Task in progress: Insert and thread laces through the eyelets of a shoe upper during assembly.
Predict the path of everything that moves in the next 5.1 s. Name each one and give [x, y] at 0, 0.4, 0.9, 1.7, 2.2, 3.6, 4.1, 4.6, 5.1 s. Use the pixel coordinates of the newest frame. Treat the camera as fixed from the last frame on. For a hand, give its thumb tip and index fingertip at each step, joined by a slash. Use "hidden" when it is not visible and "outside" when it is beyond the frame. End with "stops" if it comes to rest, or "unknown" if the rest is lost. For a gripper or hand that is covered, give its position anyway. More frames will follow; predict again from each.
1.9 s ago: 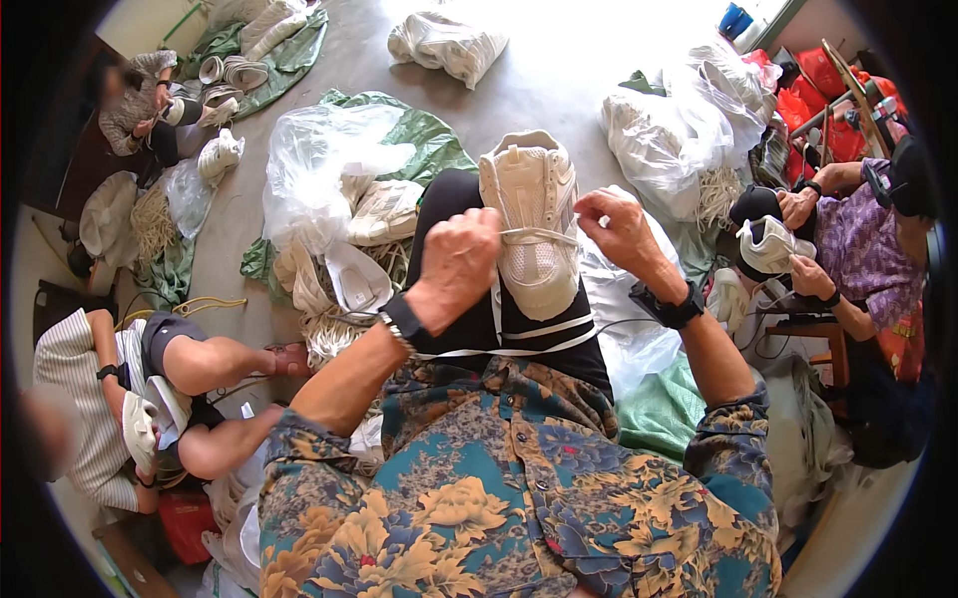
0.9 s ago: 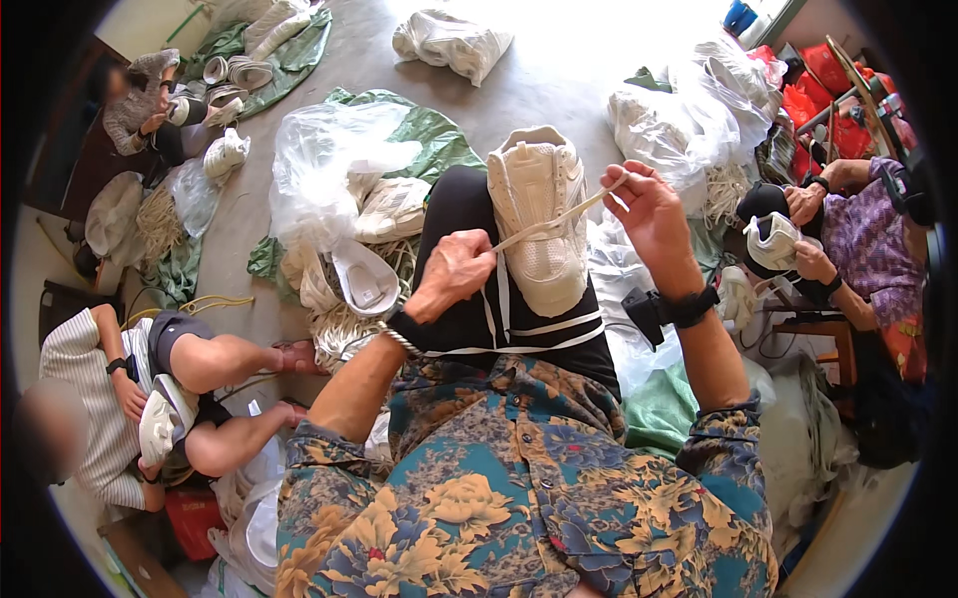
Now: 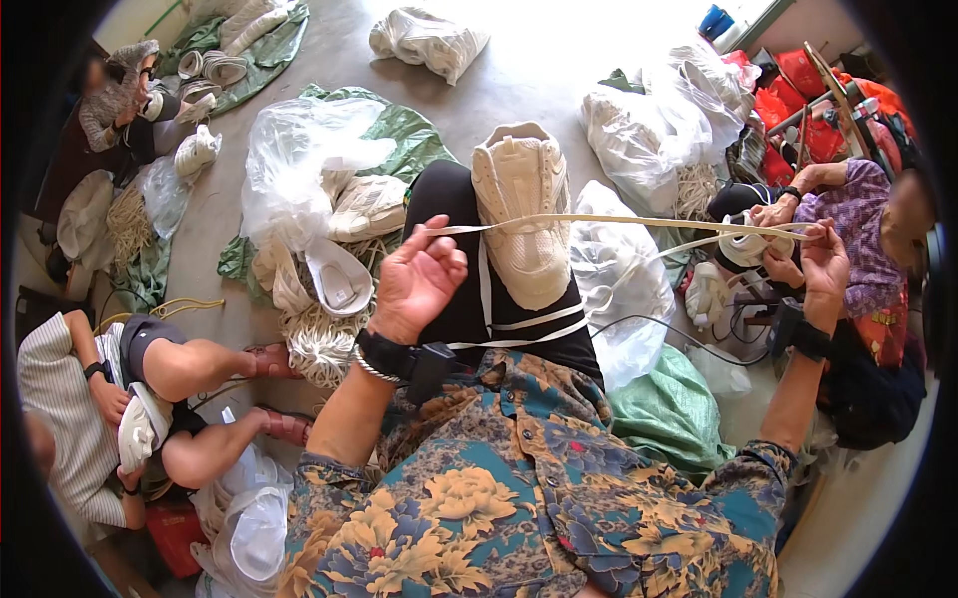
flat cream shoelace: [534, 218] [527, 219] [527, 216] [531, 215] [522, 221] [515, 225] [503, 232] stops
left hand: [416, 225]/[438, 225] [280, 298]/[288, 304] [232, 370]/[235, 376] [266, 377]/[265, 389] [474, 221]/[480, 234] [488, 229]/[478, 239] [494, 232]/[488, 241] [494, 233]/[495, 238] [498, 236]/[492, 215]
right hand: [828, 228]/[825, 219] [840, 260]/[838, 255] [869, 334]/[867, 336] [827, 401]/[828, 393] [765, 280]/[759, 275] [533, 219]/[543, 222] [514, 211]/[502, 182] [504, 223]/[497, 217] [518, 220]/[503, 211]

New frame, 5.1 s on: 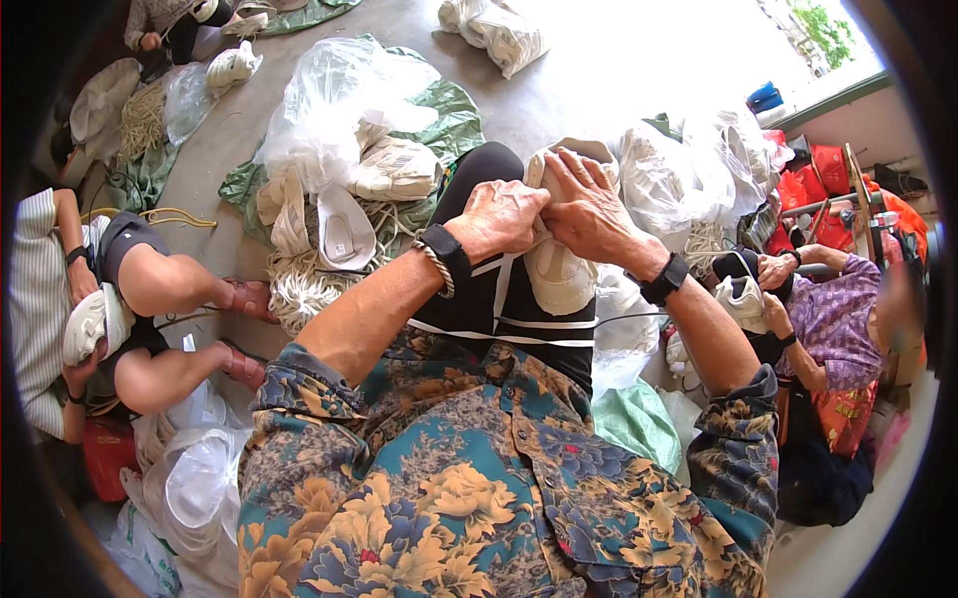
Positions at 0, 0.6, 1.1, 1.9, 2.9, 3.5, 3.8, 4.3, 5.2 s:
cream sneaker upper: [566, 224] [572, 230] [584, 237] [578, 234] [554, 223] stops
flat cream shoelace: [542, 227] [552, 235] [574, 241] [565, 236] [570, 245] [563, 236] stops
left hand: [532, 231]/[531, 210] [544, 238]/[544, 220] [559, 238]/[561, 225] [547, 237]/[548, 233] [616, 386]/[615, 389] [571, 228]/[578, 230] [557, 228]/[559, 224] [562, 230]/[561, 230] [573, 228]/[568, 230]
right hand: [555, 221]/[543, 209] [562, 225]/[557, 213] [579, 228]/[572, 218] [569, 228]/[564, 220] [588, 223]/[592, 227] [590, 255]/[578, 236] [591, 256]/[584, 240] [581, 254]/[580, 239] [579, 243]/[583, 237]

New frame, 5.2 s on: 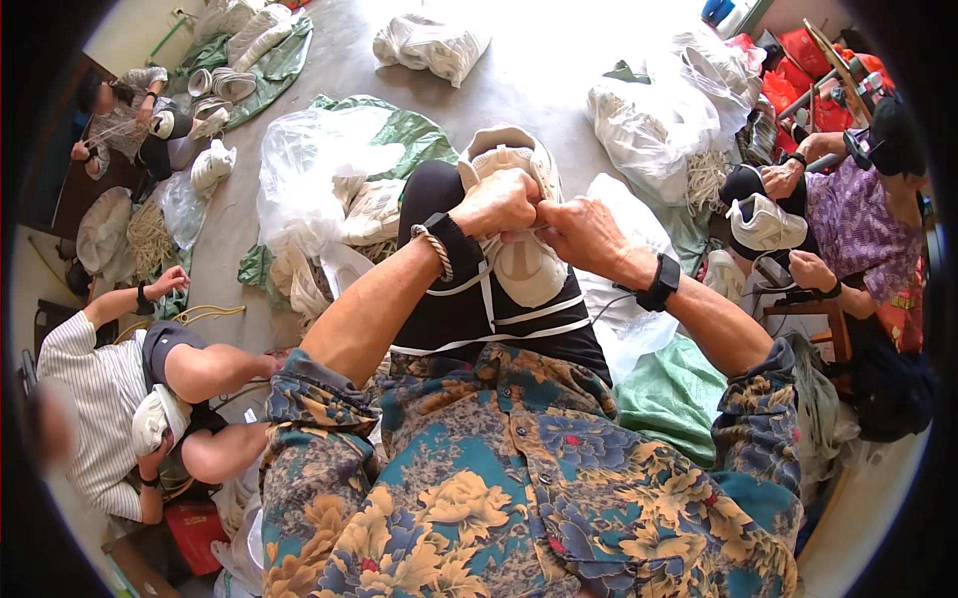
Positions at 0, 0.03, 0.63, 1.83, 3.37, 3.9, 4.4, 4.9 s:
flat cream shoelace: [527, 232] [526, 231] [527, 232] [507, 219] [504, 201] [500, 219] [508, 167] [515, 145]
left hand: [533, 217]/[531, 220] [531, 218]/[531, 218] [518, 227]/[530, 221] [375, 155]/[374, 161] [460, 174]/[478, 164] [468, 163]/[479, 168] [560, 319]/[566, 300] [538, 141]/[513, 111]
right hand: [544, 228]/[546, 222] [544, 229]/[547, 222] [548, 228]/[548, 219] [538, 210]/[534, 197] [503, 170]/[497, 173] [502, 186]/[504, 203] outside unknown

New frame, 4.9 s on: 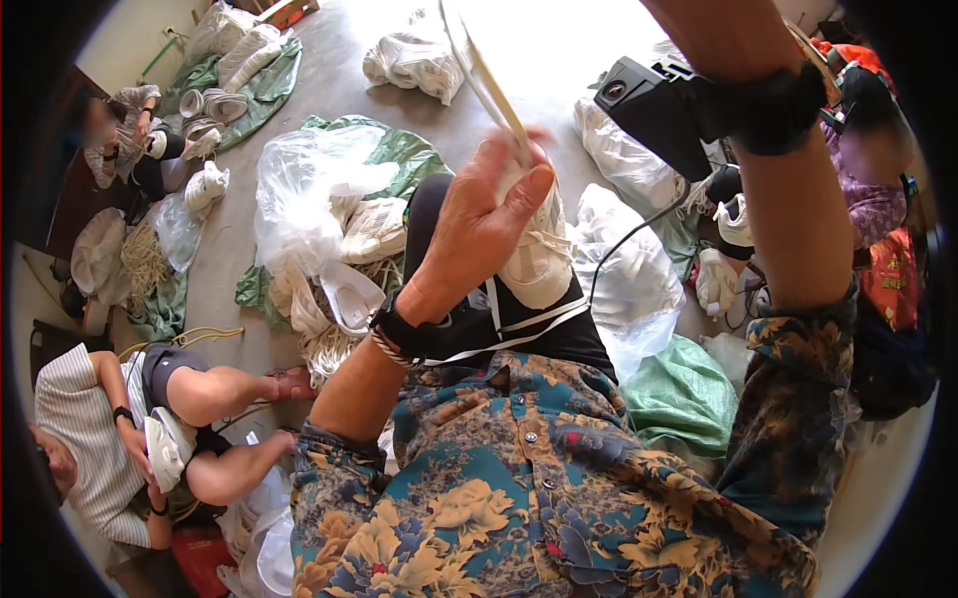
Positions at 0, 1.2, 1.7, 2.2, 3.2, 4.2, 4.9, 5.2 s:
flat cream shoelace: [521, 157] [498, 236] [496, 234] [496, 230] [494, 229] [490, 170] [521, 220] [519, 228]
left hand: [536, 153]/[510, 126] [481, 292]/[486, 295] [453, 276]/[453, 279] [464, 255]/[459, 244] [556, 312]/[561, 296] [520, 189]/[511, 228] [276, 190]/[283, 203] [287, 266]/[295, 268]

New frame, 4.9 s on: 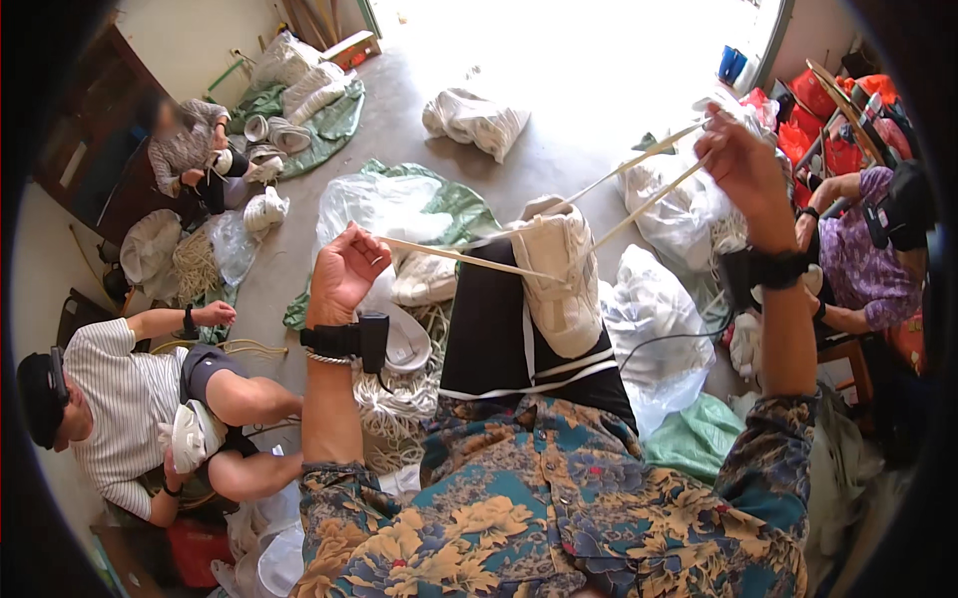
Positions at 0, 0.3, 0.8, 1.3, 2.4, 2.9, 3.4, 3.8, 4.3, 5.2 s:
flat cream shoelace: [560, 272] [560, 281] [553, 285] [557, 288] [559, 291] [557, 292] [552, 292] [544, 300] [567, 291] [573, 284]
left hand: [351, 222]/[357, 235] [348, 292]/[356, 295] [277, 354]/[277, 362] [277, 415]/[280, 417] [530, 291]/[532, 302] [526, 288]/[526, 295] [532, 282]/[535, 266] [523, 281]/[528, 270] [567, 269]/[567, 266] [576, 273]/[577, 270]
right hand: [726, 122]/[704, 104] [823, 160]/[813, 147] [923, 242]/[920, 228] [911, 345]/[909, 339] [585, 279]/[589, 291] [578, 274]/[586, 275] [552, 264]/[557, 262] [536, 278]/[538, 266] [588, 255]/[586, 254] [589, 277]/[583, 267]

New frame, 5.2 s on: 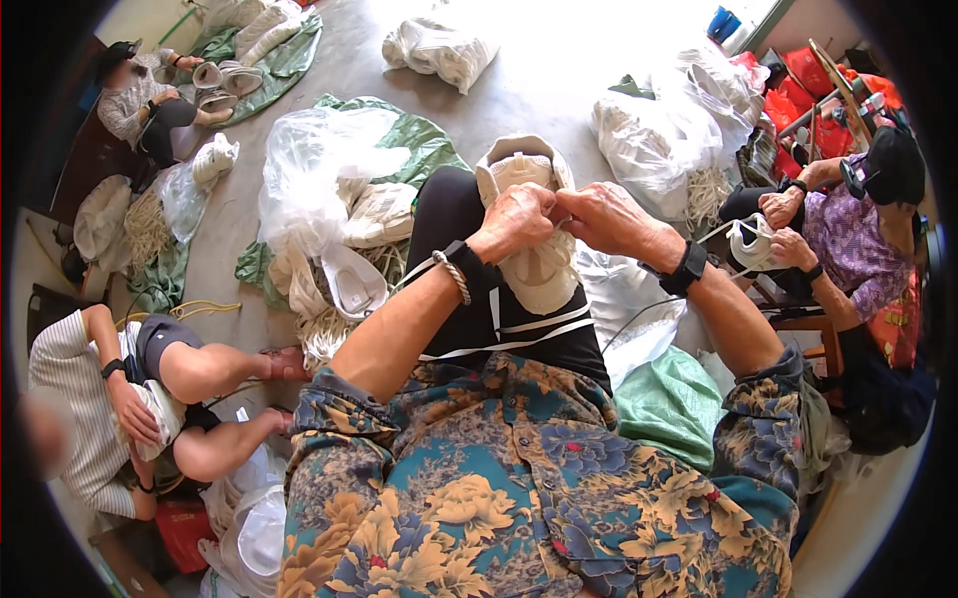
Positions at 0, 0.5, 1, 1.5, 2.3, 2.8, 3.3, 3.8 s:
flat cream shoelace: [548, 229] [508, 227] [519, 219] [517, 228] [526, 230] [537, 214] [531, 222] [531, 221]
left hand: [552, 217]/[553, 213] [338, 219]/[340, 226] [344, 203]/[352, 199] [172, 342]/[181, 342] [494, 250]/[493, 249] [517, 226]/[513, 220] [501, 226]/[497, 224] [508, 231]/[507, 225]
right hand: [567, 223]/[561, 211] [539, 212]/[543, 211] [754, 63]/[752, 77] [551, 205]/[550, 207] [544, 200]/[562, 197] [583, 169]/[594, 171] [547, 230]/[556, 222] [553, 223]/[555, 217]

